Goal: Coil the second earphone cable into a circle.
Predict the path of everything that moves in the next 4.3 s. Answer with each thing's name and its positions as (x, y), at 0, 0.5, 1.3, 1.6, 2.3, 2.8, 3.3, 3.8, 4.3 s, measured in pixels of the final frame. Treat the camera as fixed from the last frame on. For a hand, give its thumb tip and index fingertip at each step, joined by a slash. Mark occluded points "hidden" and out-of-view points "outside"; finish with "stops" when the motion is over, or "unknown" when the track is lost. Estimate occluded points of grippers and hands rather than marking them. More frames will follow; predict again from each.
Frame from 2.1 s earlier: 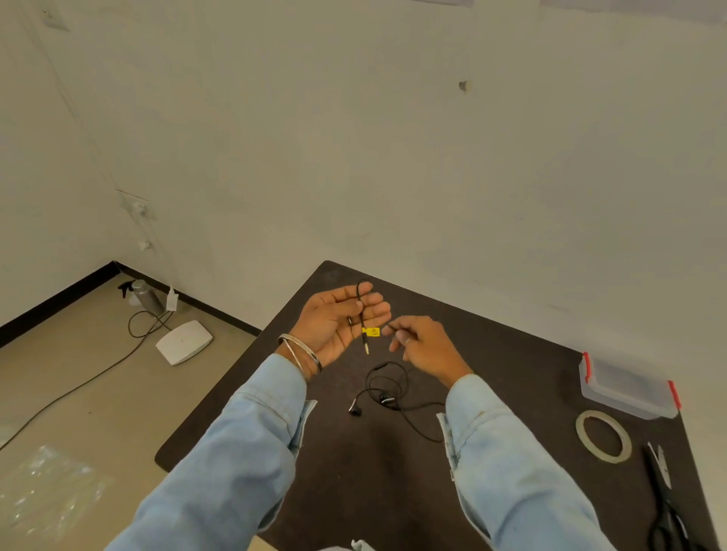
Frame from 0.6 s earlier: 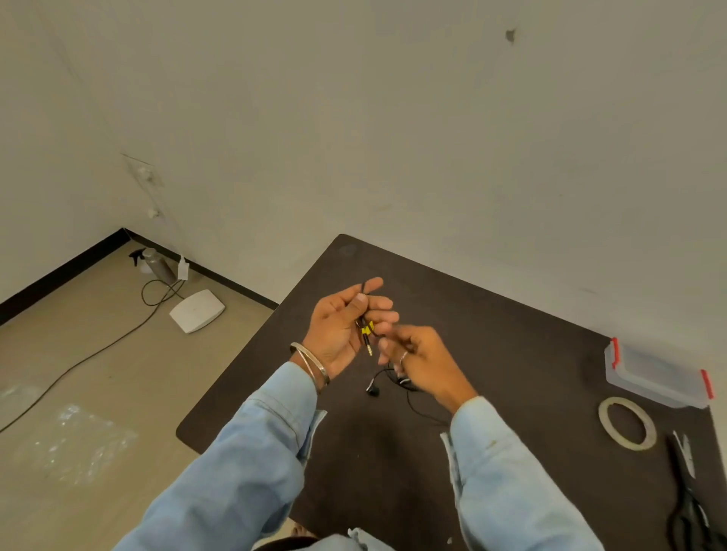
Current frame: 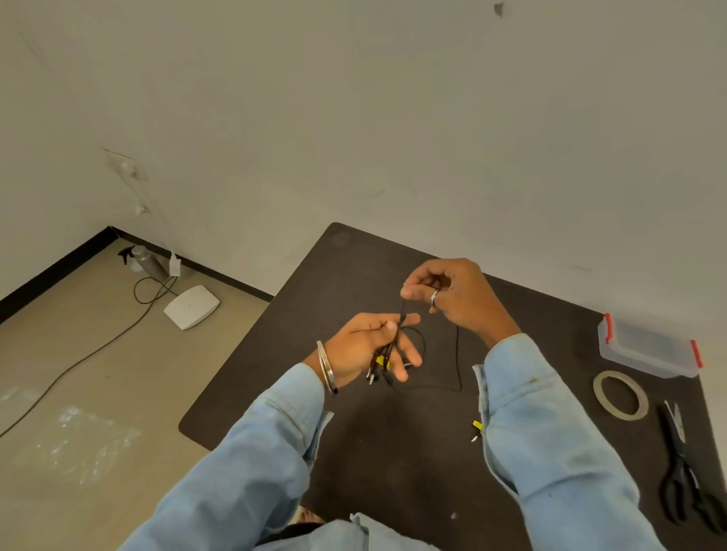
black earphone cable with yellow tag: (392, 347) (374, 341) (395, 359) (366, 330) (387, 353) (367, 324) (371, 352) (390, 349) (383, 325)
left hand: (397, 320)/(418, 320) (382, 315)/(401, 302) (407, 335)/(430, 331) (370, 297)/(388, 285) (390, 334)/(408, 340) (363, 294)/(392, 291) (364, 325)/(378, 310) (393, 341)/(404, 361) (369, 297)/(400, 298)
right hand: (402, 291)/(405, 289) (403, 349)/(386, 349) (410, 294)/(411, 285) (386, 350)/(376, 354) (398, 323)/(399, 317) (392, 342)/(384, 338) (386, 362)/(384, 364) (425, 330)/(417, 326) (412, 338)/(402, 351)

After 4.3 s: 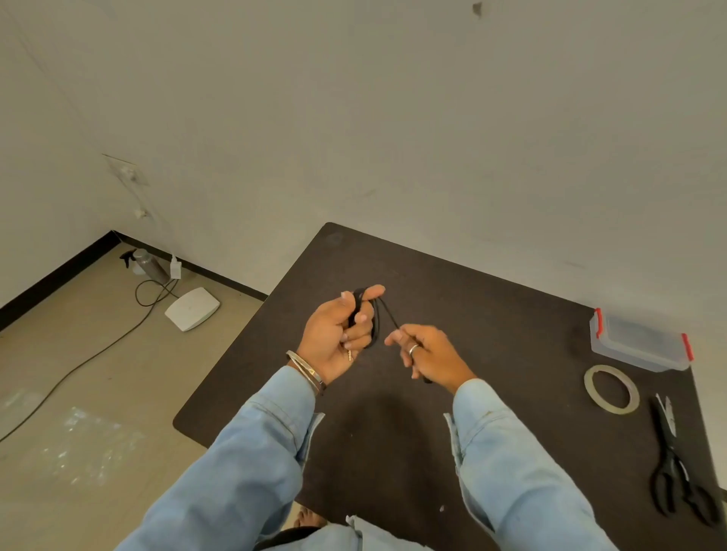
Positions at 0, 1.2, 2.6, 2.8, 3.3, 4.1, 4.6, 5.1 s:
black earphone cable with yellow tag: (368, 319) (401, 382) (400, 378) (399, 380) (385, 386) (366, 387) (365, 384) (363, 381)
left hand: (353, 291)/(383, 291) (406, 362)/(424, 381) (394, 383)/(390, 371) (387, 379)/(391, 359) (374, 375)/(375, 388) (356, 380)/(370, 371) (359, 372)/(362, 359) (356, 362)/(356, 353)
right hand: (398, 332)/(388, 344) (385, 326)/(382, 319) (410, 367)/(397, 366) (412, 382)/(395, 373) (382, 387)/(377, 365) (395, 388)/(379, 383) (388, 389)/(381, 382) (396, 397)/(385, 376)

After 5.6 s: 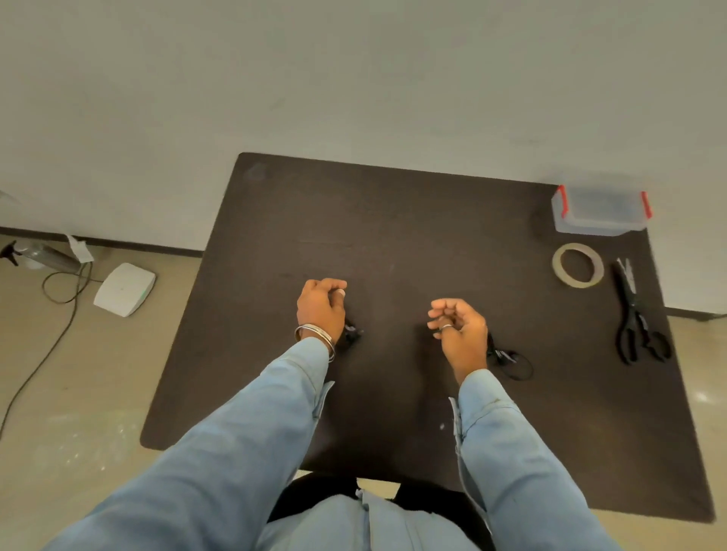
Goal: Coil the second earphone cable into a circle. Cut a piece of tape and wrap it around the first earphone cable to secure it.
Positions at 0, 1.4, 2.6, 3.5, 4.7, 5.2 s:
roll of clear tape: (578, 266) (561, 279) (476, 330) (565, 307) stops
left hand: (336, 290)/(343, 284) (556, 281)/(552, 272) (451, 325)/(445, 325) (510, 299)/(517, 305) stops
right hand: (447, 326)/(432, 307) (574, 287)/(564, 285) (486, 333)/(475, 334) (603, 325)/(582, 326) (629, 346)/(652, 352) (631, 327)/(656, 332)

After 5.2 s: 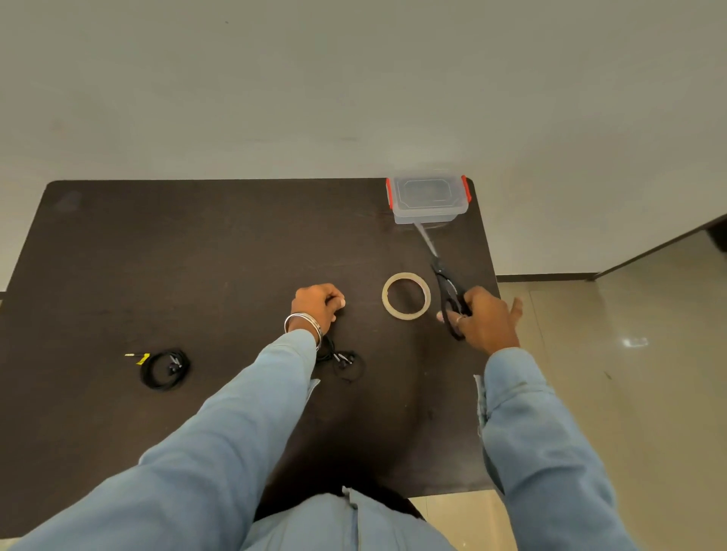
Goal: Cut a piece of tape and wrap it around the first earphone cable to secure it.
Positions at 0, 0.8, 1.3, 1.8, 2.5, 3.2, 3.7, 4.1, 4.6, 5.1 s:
black-handled scissors: (445, 284) (410, 314) (396, 306) (395, 309) (436, 300) (455, 328) (454, 335) stops
small piece of clear tape: hidden hidden hidden (347, 304) (328, 304) (319, 321) (255, 340) (259, 348) (373, 349) (335, 328)
left hand: (338, 299)/(343, 302) (338, 292)/(344, 297) (343, 294)/(346, 295) (337, 295)/(342, 300) (317, 302)/(324, 304) (314, 329)/(326, 316) (256, 347)/(267, 333) (255, 355)/(258, 345) (298, 342)/(291, 336) (310, 343)/(306, 338)
right hand: (439, 311)/(465, 311) (436, 336)/(452, 313) (424, 319)/(431, 298) (427, 328)/(439, 309) (430, 342)/(470, 325) (414, 342)/(427, 342) (252, 345)/(250, 351) (261, 353)/(258, 354) (370, 347)/(366, 361) (334, 329)/(330, 329)

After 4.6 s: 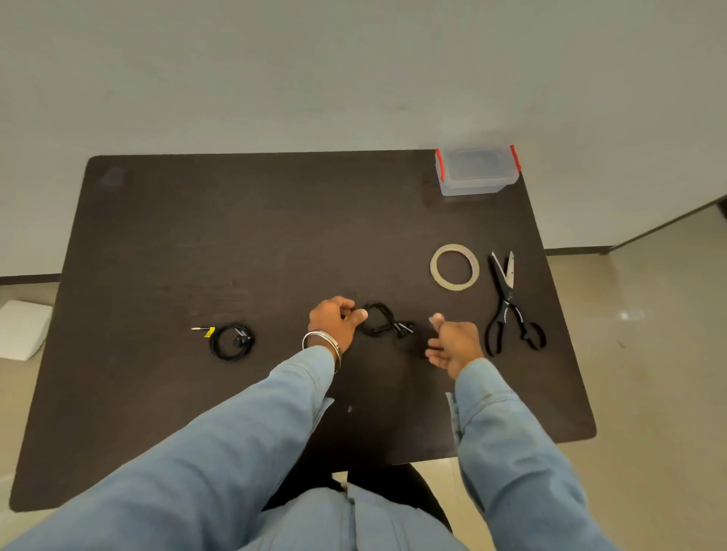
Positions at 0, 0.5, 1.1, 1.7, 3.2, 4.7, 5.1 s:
black earphone cable with yellow tag: (381, 320) (377, 320) (382, 321) (373, 310) (375, 298) (366, 281) (364, 282)
small piece of clear tape: (436, 317) (399, 298) (394, 292) (415, 271) (391, 282) (367, 265) (369, 276)
left hand: (364, 311)/(354, 307) (372, 313)/(366, 309) (384, 311)/(377, 307) (361, 300)/(368, 312) (367, 291)/(370, 297) (364, 262)/(374, 269) (361, 271)/(366, 280)
right hand: (433, 315)/(429, 328) (399, 298)/(393, 299) (393, 294)/(396, 288) (414, 273)/(406, 283) (397, 275)/(391, 273) (380, 283)/(411, 219) (401, 289)/(382, 270)

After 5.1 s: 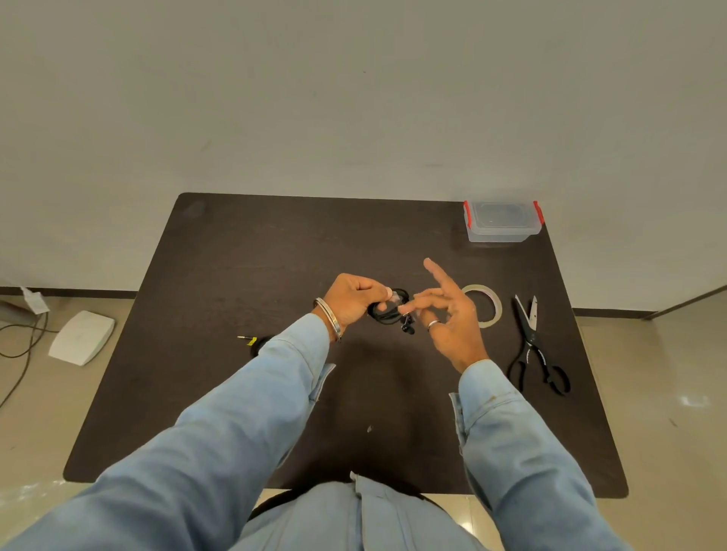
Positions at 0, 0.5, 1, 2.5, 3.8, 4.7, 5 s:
black earphone cable with yellow tag: (390, 307) (392, 302) (385, 286) (392, 303) (387, 296) (395, 298) (397, 298)
small piece of clear tape: (394, 296) (396, 289) (384, 278) (394, 296) (391, 292) (400, 291) (397, 293)
left hand: (387, 292)/(392, 300) (389, 286)/(395, 292) (379, 277)/(385, 276) (389, 297)/(395, 293) (379, 279)/(387, 289) (392, 290)/(394, 288) (392, 292)/(396, 290)
right hand: (422, 310)/(406, 289) (401, 296)/(403, 281) (408, 301)/(414, 291) (394, 307)/(396, 290) (399, 309)/(398, 296) (407, 293)/(397, 295) (414, 298)/(397, 296)

